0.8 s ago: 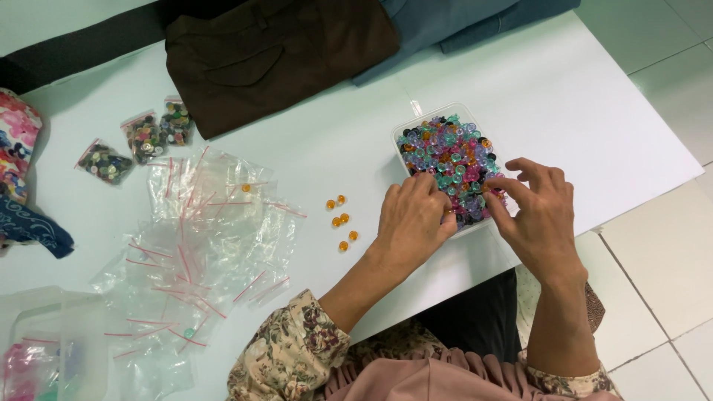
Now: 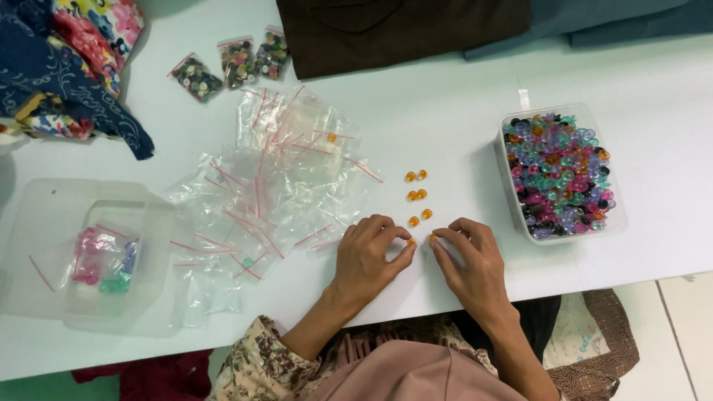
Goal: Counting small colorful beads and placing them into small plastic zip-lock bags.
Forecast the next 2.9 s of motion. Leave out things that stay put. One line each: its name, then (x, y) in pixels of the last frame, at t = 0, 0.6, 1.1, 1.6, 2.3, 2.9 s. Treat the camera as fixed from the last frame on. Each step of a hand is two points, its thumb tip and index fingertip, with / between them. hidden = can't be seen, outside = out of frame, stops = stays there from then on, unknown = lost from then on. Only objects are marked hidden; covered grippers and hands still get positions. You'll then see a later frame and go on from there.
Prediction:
left hand: (413, 247)/(405, 238) (418, 242)/(410, 232) (464, 229)/(467, 226) (560, 202)/(562, 195) (565, 183)/(562, 183) (423, 255)/(421, 247)
right hand: (434, 241)/(436, 233) (429, 240)/(431, 230) (488, 259)/(486, 245) (605, 208)/(610, 208) (600, 203)/(603, 205) (464, 259)/(466, 242)

